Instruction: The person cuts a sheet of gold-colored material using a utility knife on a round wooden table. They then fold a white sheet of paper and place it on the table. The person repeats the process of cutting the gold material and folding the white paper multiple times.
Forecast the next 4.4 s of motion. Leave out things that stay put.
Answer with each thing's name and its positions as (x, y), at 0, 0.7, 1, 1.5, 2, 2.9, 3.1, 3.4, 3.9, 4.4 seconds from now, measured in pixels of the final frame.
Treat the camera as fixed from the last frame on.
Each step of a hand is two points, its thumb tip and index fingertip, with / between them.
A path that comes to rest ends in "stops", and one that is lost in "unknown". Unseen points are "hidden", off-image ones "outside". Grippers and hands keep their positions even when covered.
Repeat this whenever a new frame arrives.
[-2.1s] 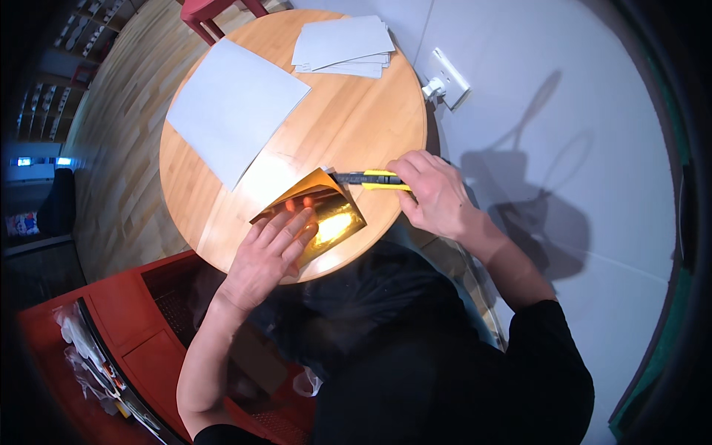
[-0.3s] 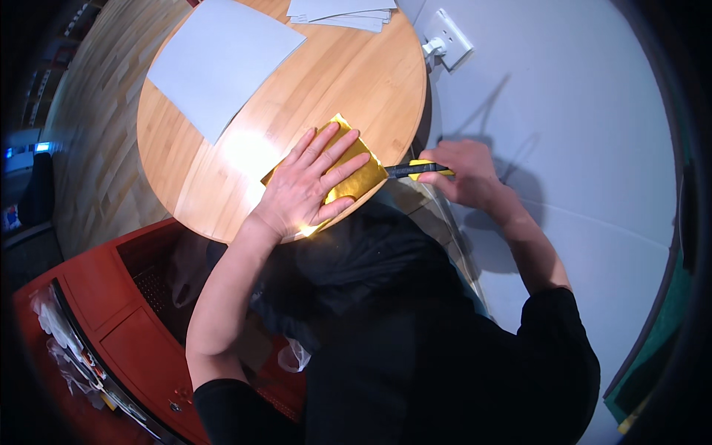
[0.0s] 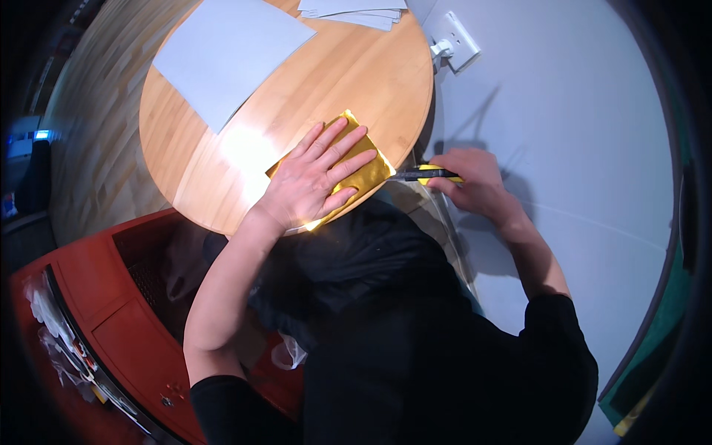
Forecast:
yellow and black utility knife: (432, 174) (414, 186) (406, 189) (405, 197) (399, 200) (369, 214) (376, 217) (370, 234) (373, 76) (372, 84)
small gold foil paper with white back: (337, 171) (336, 170) (336, 171) (337, 170) (339, 170) (338, 169) (339, 169) (338, 170) (339, 169) (343, 157)
left hand: (357, 190)/(373, 151) (352, 182)/(374, 150) (352, 181)/(374, 148) (352, 179)/(376, 148) (356, 179)/(378, 147) (356, 177)/(377, 148) (357, 178)/(378, 148) (358, 178)/(378, 147) (362, 184)/(374, 147) (358, 196)/(358, 151)
right hand: (427, 184)/(432, 167) (412, 196)/(417, 180) (406, 199)/(410, 182) (404, 206)/(408, 188) (402, 210)/(404, 192) (371, 224)/(375, 203) (377, 225)/(378, 205) (372, 245)/(372, 223) (382, 90)/(386, 71) (403, 149)/(405, 150)

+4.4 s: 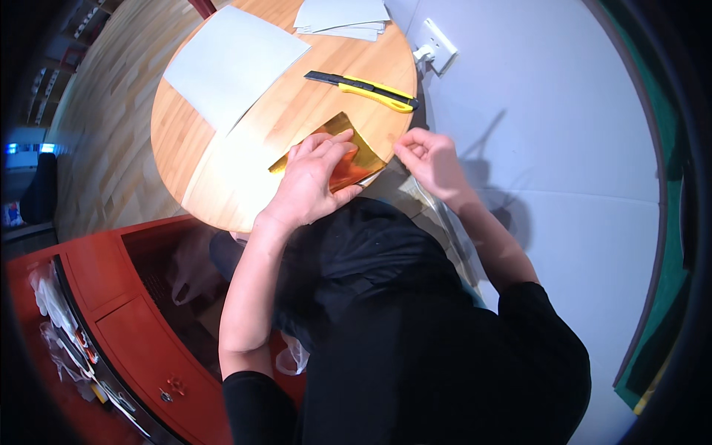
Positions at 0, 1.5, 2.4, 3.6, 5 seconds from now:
small gold foil paper with white back: (339, 156) (313, 122) (320, 167) outside (326, 15)
large white paper sheets: (233, 65) (233, 65) (233, 65) (233, 65) (238, 148)
left hand: (355, 191)/(353, 149) (290, 156)/(297, 152) (345, 217)/(323, 178) (318, 199)/(295, 176) (287, 223)/(263, 204)
right hand: (395, 147)/(398, 148) (392, 120)/(362, 141) (378, 151)/(378, 129) outside (249, 101)/(255, 101)

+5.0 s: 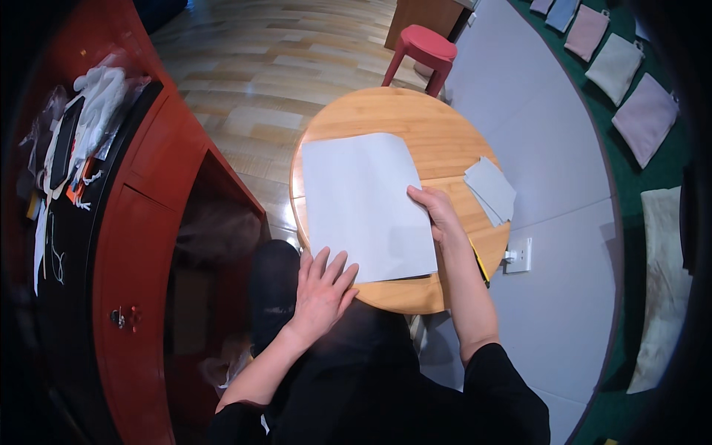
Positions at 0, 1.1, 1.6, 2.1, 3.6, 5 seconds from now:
large white paper sheets: (365, 208) (328, 263) (327, 272) (323, 275) (333, 269) (354, 282)
left hand: (355, 292)/(354, 266) (285, 271)/(276, 267) (281, 281)/(275, 271) (274, 285)/(268, 276) (290, 270)/(269, 247) (323, 307)/(321, 295)
right hand: (407, 192)/(404, 192) (389, 246)/(397, 221) (383, 246)/(379, 240) (377, 251)/(386, 231) (380, 242)/(380, 226) (401, 297)/(404, 278)

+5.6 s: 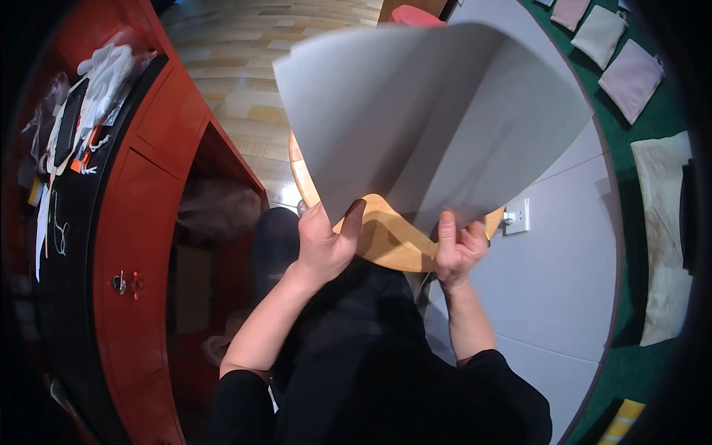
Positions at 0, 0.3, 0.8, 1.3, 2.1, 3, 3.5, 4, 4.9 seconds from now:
large white paper sheets: (428, 128) (407, 133) (367, 212) (370, 221) (359, 242) (358, 238) (369, 211) (366, 195) (363, 196)
left hand: (362, 208)/(358, 195) (345, 201)/(343, 188) (335, 246)/(337, 242) (339, 258)/(339, 253) (314, 221)/(288, 188) (313, 204)/(299, 187) (324, 167)/(309, 143) (315, 155)/(310, 145) (306, 163)/(297, 153)
right hand: (435, 214)/(442, 200) (417, 213)/(415, 210) (430, 241)/(427, 222) (421, 235)/(426, 216) (413, 252)/(415, 229) (407, 186)/(407, 171) (423, 163)/(429, 147) (425, 157)/(415, 159) (417, 159)/(422, 154)

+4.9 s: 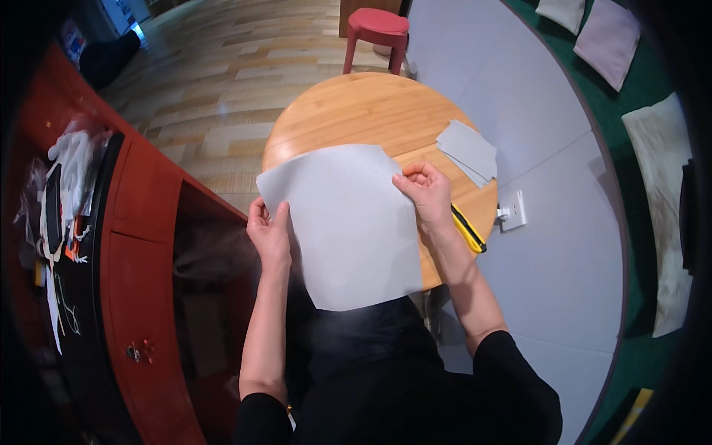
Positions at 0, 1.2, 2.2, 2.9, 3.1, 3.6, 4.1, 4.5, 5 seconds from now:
large white paper sheets: (347, 226) (338, 227) (333, 238) (347, 237) (348, 234) (365, 257) (372, 280) (362, 270) (395, 167)
large white paper sheets: hidden (391, 168) (377, 102) stops
left hand: (285, 202)/(275, 193) (277, 211)/(269, 204) (277, 226)/(270, 219) (285, 217)/(278, 206) (288, 213)/(273, 200) (323, 246)/(312, 230) (337, 301)/(342, 300) (337, 296)/(341, 283) (336, 228)/(331, 222)
right hand: (395, 177)/(400, 170) (397, 160)/(391, 163) (418, 125)/(414, 136) (403, 232)/(382, 236) (393, 254)/(386, 237) (402, 249)/(397, 238) (410, 271)/(400, 263) (400, 284)/(398, 270) (403, 229)/(401, 226)

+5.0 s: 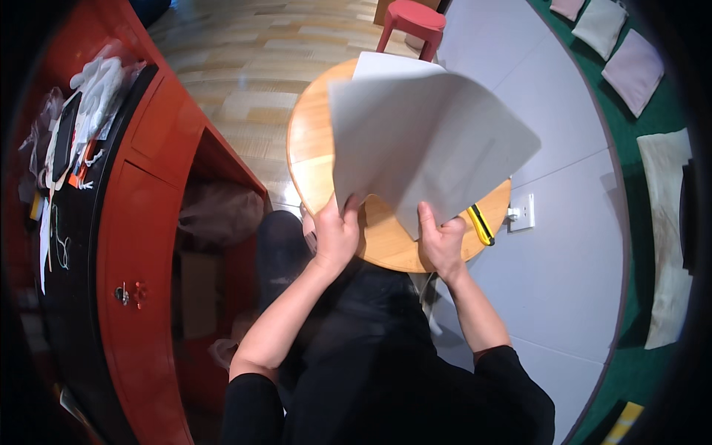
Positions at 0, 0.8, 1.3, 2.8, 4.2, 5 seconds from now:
large white paper sheets: (423, 145) (380, 219) (379, 222) (381, 216) (374, 221) (378, 223)
left hand: (355, 194)/(351, 188) (345, 259)/(345, 249) (330, 236)/(331, 240) (418, 185)/(415, 159) (419, 179)/(418, 168) (414, 198)/(411, 180)
right hand: (421, 206)/(419, 203) (437, 248)/(436, 226) (425, 255)/(420, 242) (441, 193)/(444, 176) (436, 277)/(418, 261) (450, 275)/(426, 265)

